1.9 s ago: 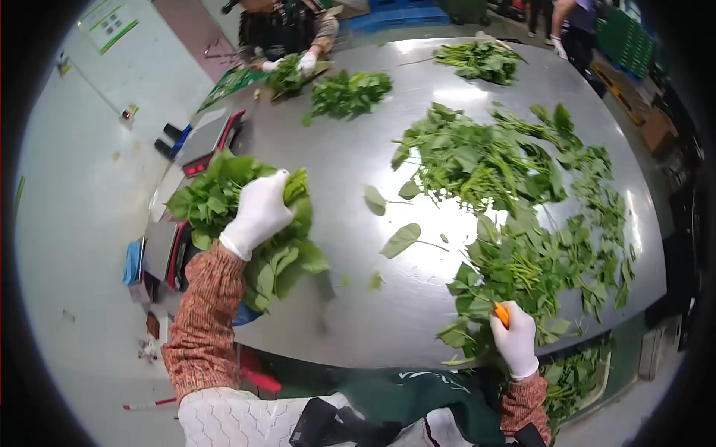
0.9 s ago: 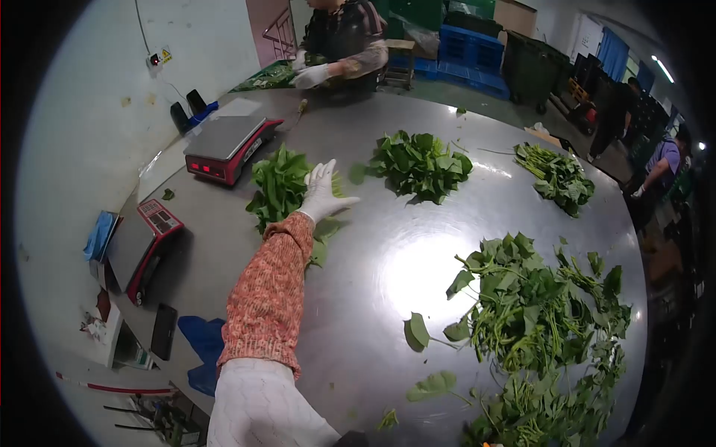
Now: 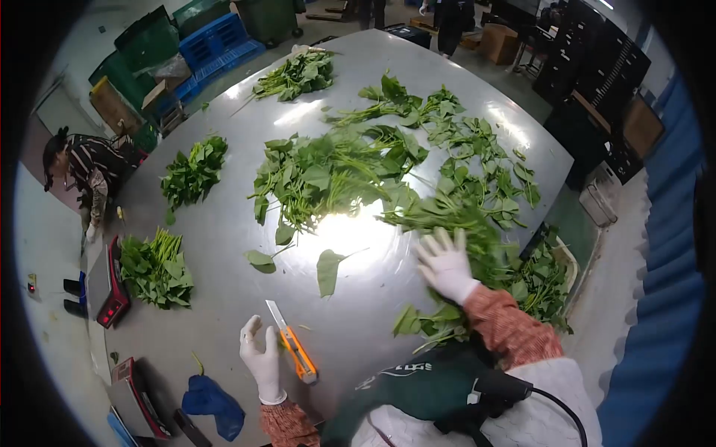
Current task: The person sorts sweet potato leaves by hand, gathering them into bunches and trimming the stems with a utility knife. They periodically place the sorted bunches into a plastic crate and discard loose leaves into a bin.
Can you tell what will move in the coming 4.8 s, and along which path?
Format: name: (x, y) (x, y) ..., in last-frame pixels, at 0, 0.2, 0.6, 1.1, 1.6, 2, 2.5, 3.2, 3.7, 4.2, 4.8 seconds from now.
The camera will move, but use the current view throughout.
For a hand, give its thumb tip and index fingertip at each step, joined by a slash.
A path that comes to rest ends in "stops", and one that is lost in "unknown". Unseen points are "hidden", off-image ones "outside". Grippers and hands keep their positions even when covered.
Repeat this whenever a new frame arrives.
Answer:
loose leaf scraps: (470, 212) (505, 204) (493, 154) (459, 134) (530, 193) (533, 289) (539, 280) stops
pile of leafy sweet potato stems: (330, 173) (330, 173) (330, 173) (330, 173) (328, 179) (329, 176) (339, 186) (355, 199) (374, 224) (417, 230) (417, 230)
left hand: (269, 330)/(257, 318) (294, 300)/(283, 285) (300, 234)/(280, 217) (302, 217)/(280, 208) (300, 215)/(281, 208) (298, 208)/(271, 205) (335, 222)/(315, 216) (349, 259)/(342, 245) (339, 278)/(327, 265) (429, 318)/(429, 293) (399, 279)/(370, 248)
right hand: (410, 271)/(407, 252) (511, 273)/(515, 254) (494, 187)/(495, 175) (367, 114)/(365, 102) (494, 204)/(491, 188) (557, 279)/(554, 264) (377, 206)/(386, 193) (427, 234)/(412, 226) (479, 214)/(469, 214) (485, 230)/(486, 217) (468, 240)/(464, 242)

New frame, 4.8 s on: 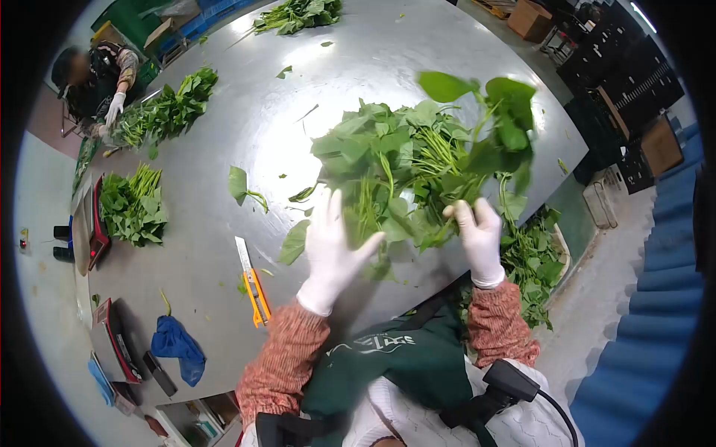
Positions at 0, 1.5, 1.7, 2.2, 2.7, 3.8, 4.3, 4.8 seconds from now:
long-stemmed bunch of sweet potato leaves: (492, 140) (320, 215) (316, 214) (272, 211) (267, 221) (229, 239) (254, 234) (223, 258)
left hand: (371, 234)/(341, 193) (376, 240)/(380, 227) (366, 242)/(366, 235) (294, 216)/(300, 229) (286, 218)/(289, 204) (247, 216)/(261, 209) (301, 239)/(308, 221) (279, 236)/(297, 224)
right hand: (457, 203)/(452, 204) (390, 245)/(379, 253) (369, 260)/(374, 241) (407, 249)/(397, 233) (400, 254)/(378, 194) (428, 285)/(424, 287) (356, 255)/(348, 247) (450, 179)/(455, 174)

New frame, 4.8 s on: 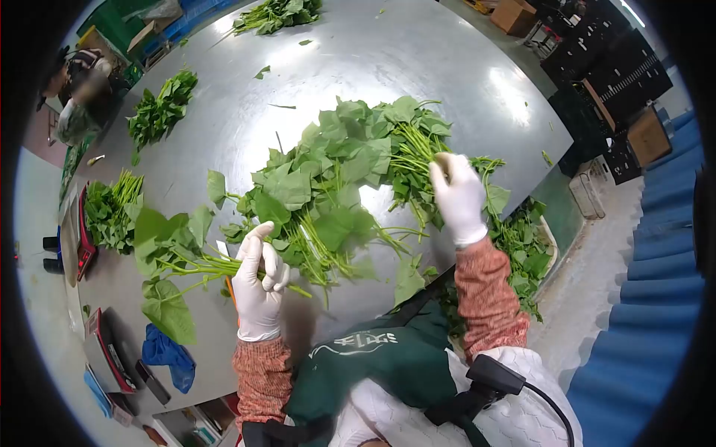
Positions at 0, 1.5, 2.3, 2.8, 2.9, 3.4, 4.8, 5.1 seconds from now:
long-stemmed bunch of sweet potato leaves: (201, 263) (182, 232) (232, 260) (215, 223) (218, 226) (262, 198) (244, 210) (254, 213)
left hand: (255, 239)/(273, 225) (235, 213)/(253, 210) (306, 225)/(322, 216) (262, 227)/(281, 222) (262, 226)/(280, 226) (345, 211)/(354, 206) (296, 216)/(298, 221) (312, 232)/(323, 234)
right hand: (429, 174)/(434, 169) (395, 271)/(395, 251) (414, 217)/(415, 216) (462, 164)/(466, 162) (472, 163)/(476, 159) (410, 210)/(417, 196) (385, 268)/(395, 234) (342, 263)/(353, 256)

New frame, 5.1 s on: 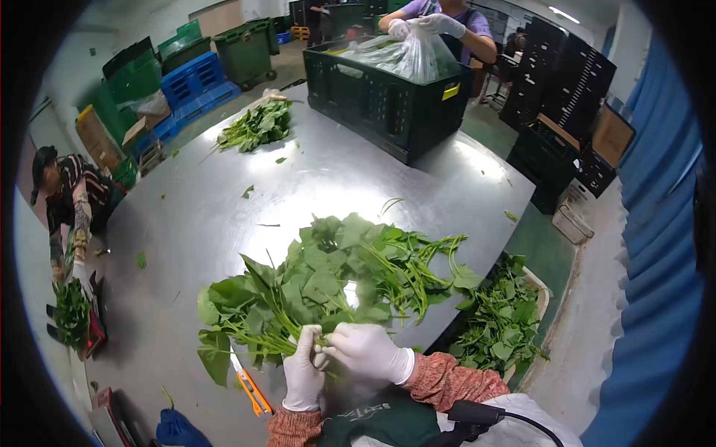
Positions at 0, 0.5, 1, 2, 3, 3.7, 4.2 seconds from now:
long-stemmed bunch of sweet potato leaves: (257, 318) (256, 318) (240, 317) (244, 311) (280, 320) (238, 321) (237, 318)
left hand: (304, 330)/(313, 331) (305, 327)/(318, 335) (270, 321)/(286, 327) (254, 336)/(263, 353) (303, 344)/(308, 352) (271, 335)/(284, 334) (280, 335)/(293, 336)
right hand: (330, 351)/(338, 345) (356, 351)/(365, 351) (371, 354)/(374, 339) (394, 275)/(400, 273) (340, 356)/(337, 354) (395, 271)/(403, 270) (375, 283)/(378, 272)

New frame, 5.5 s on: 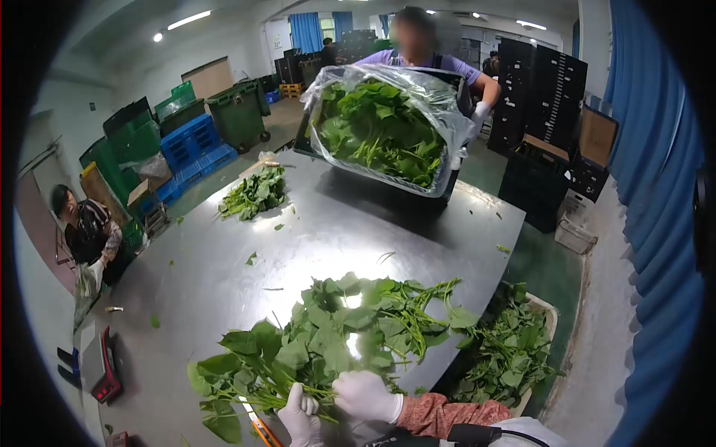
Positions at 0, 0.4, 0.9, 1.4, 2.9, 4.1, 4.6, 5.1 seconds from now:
pile of leafy sweet potato stems: (369, 324) (369, 324) (306, 359) (470, 327) (520, 357) stops
long-stemmed bunch of sweet potato leaves: (252, 374) (244, 385) (184, 435) (182, 426) (395, 390) (448, 330) (432, 334) (415, 354)
left hand: (296, 385)/(301, 394) (280, 396)/(284, 410) (195, 435)/(199, 435) (211, 434)/(211, 427) (411, 417)/(414, 417) (469, 351)/(468, 357) (454, 351)/(456, 352) (428, 368)/(430, 377)
right hand: (336, 397)/(343, 392) (346, 403)/(351, 400) (308, 390)/(309, 339) (476, 365)/(472, 335) (507, 401)/(510, 399) (503, 383)/(506, 376) (493, 375)/(500, 360) (487, 386)/(490, 391)

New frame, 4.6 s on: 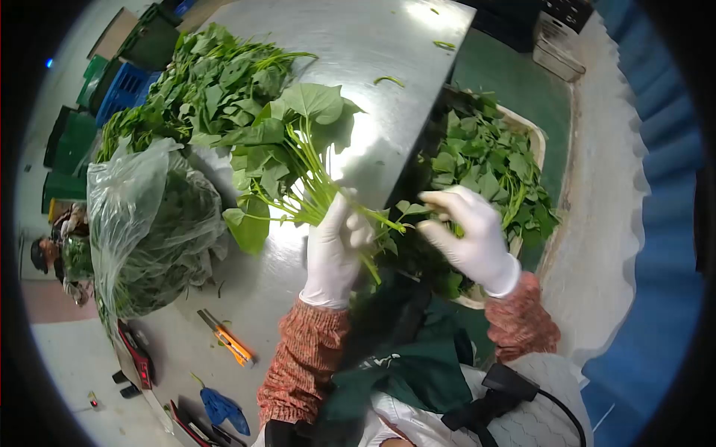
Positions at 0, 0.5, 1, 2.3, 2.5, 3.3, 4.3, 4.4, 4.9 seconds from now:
long-stemmed bunch of sweet potato leaves: (296, 173) (267, 212) (272, 199) (305, 203) (306, 203) (348, 207) (298, 198) (318, 195) (239, 218)
left hand: (342, 195)/(352, 194) (306, 227)/(315, 242) (308, 237)/(303, 222) (322, 238)/(330, 241) (324, 239)/(333, 244) (372, 236)/(383, 236) (324, 227)/(335, 228) (350, 233)/(358, 233) (269, 227)/(285, 220)
right hand: (422, 231)/(431, 204) (432, 243)/(441, 250) (510, 227)/(511, 229) (498, 212)/(501, 211) (493, 218)/(501, 222) (442, 256)/(455, 256) (460, 280)/(471, 264) (441, 275)/(450, 248) (445, 275)/(452, 266)

